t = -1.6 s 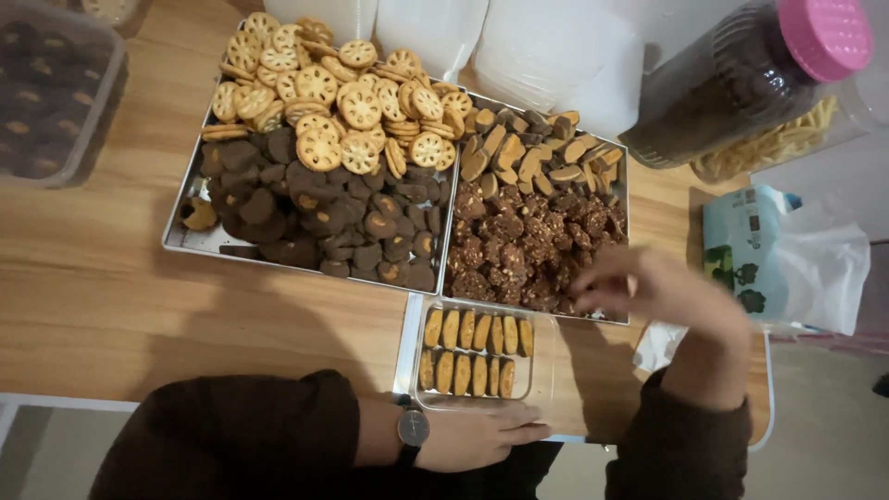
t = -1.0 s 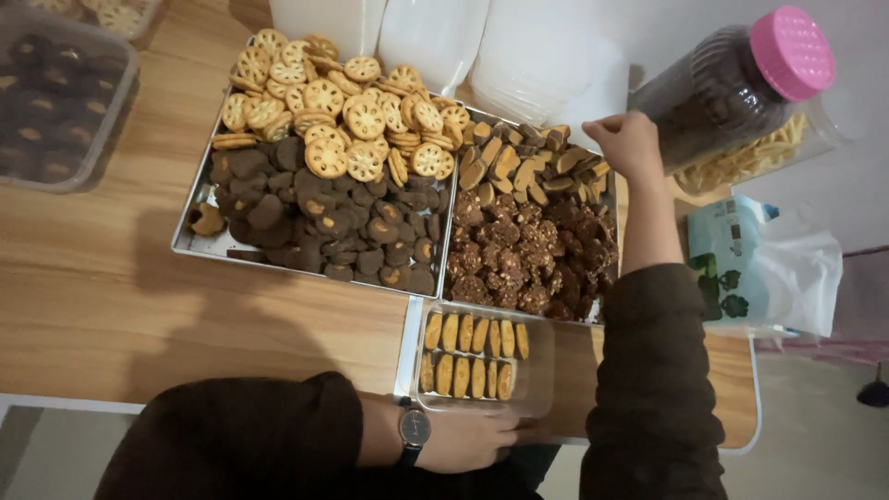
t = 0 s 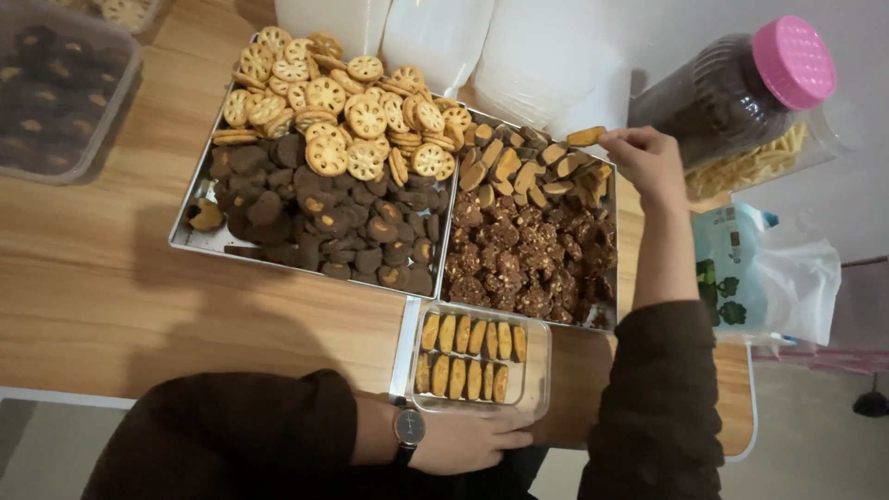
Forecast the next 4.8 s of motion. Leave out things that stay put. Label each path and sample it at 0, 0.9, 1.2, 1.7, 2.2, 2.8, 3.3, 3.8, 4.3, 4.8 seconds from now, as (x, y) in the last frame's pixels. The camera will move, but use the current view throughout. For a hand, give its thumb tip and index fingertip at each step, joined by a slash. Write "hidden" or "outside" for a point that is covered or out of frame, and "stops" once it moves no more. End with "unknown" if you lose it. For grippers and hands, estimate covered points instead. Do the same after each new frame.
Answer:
oblong golden cookie with chocolate edge: (585, 136) (534, 379) (529, 380) (531, 376) (537, 377) stops
left hand: (483, 456)/(489, 456) (497, 460)/(495, 451) (484, 459)/(487, 453) (492, 462)/(489, 454) (483, 459)/(492, 454) (493, 460)/(502, 450) (499, 461)/(516, 446) (478, 458)/(494, 453) stops
right hand: (599, 136)/(601, 141) (541, 375)/(537, 375) (530, 372)/(526, 371) (533, 364)/(531, 366) (528, 371)/(533, 372) (504, 376)/(507, 372) (541, 350)/(540, 374) (541, 359)/(574, 376) (536, 350)/(527, 354) (528, 345)/(522, 350)

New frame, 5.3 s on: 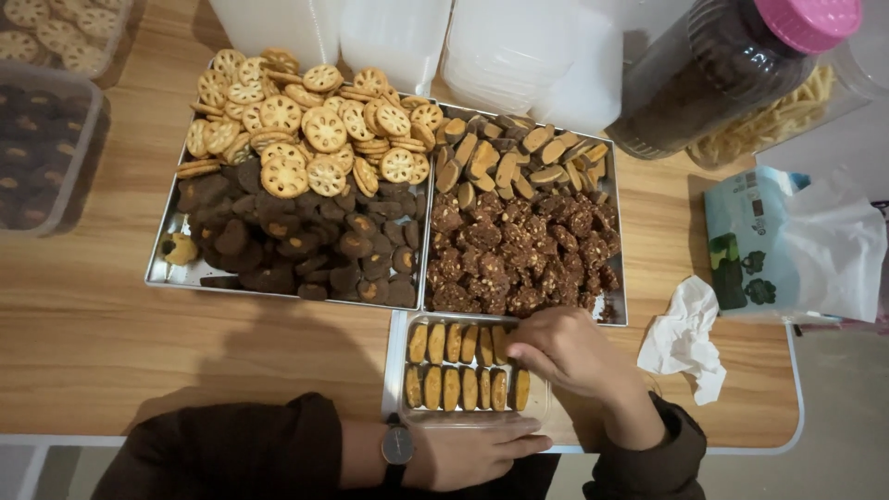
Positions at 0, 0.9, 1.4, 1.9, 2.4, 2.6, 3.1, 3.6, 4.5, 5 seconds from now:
left hand: (495, 474)/(503, 464) (500, 475)/(508, 462) (496, 474)/(502, 464) (508, 470)/(548, 445) (508, 458)/(544, 442) (512, 456)/(548, 446) (507, 460)/(547, 446) (505, 456)/(546, 445) (500, 470)/(516, 457) (504, 469)/(520, 452)
right hand: (512, 349)/(524, 364) (496, 356)/(494, 354) (497, 360)/(476, 345) (474, 384)/(459, 352) (460, 387)/(440, 337) (454, 393)/(437, 345) (438, 403)/(414, 347) (448, 411)/(421, 379) (484, 392)/(471, 374) (486, 383)/(516, 379)

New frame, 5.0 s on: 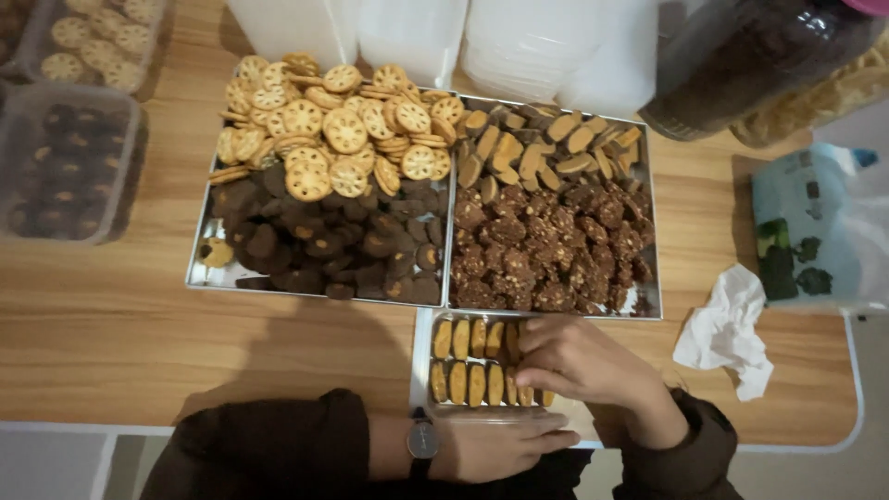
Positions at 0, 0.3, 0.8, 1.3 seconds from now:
left hand: (534, 463)/(550, 447) (519, 462)/(531, 453) stops
right hand: (512, 383)/(544, 378) (526, 373)/(574, 379) (560, 389)/(580, 395) (554, 390)/(577, 393)

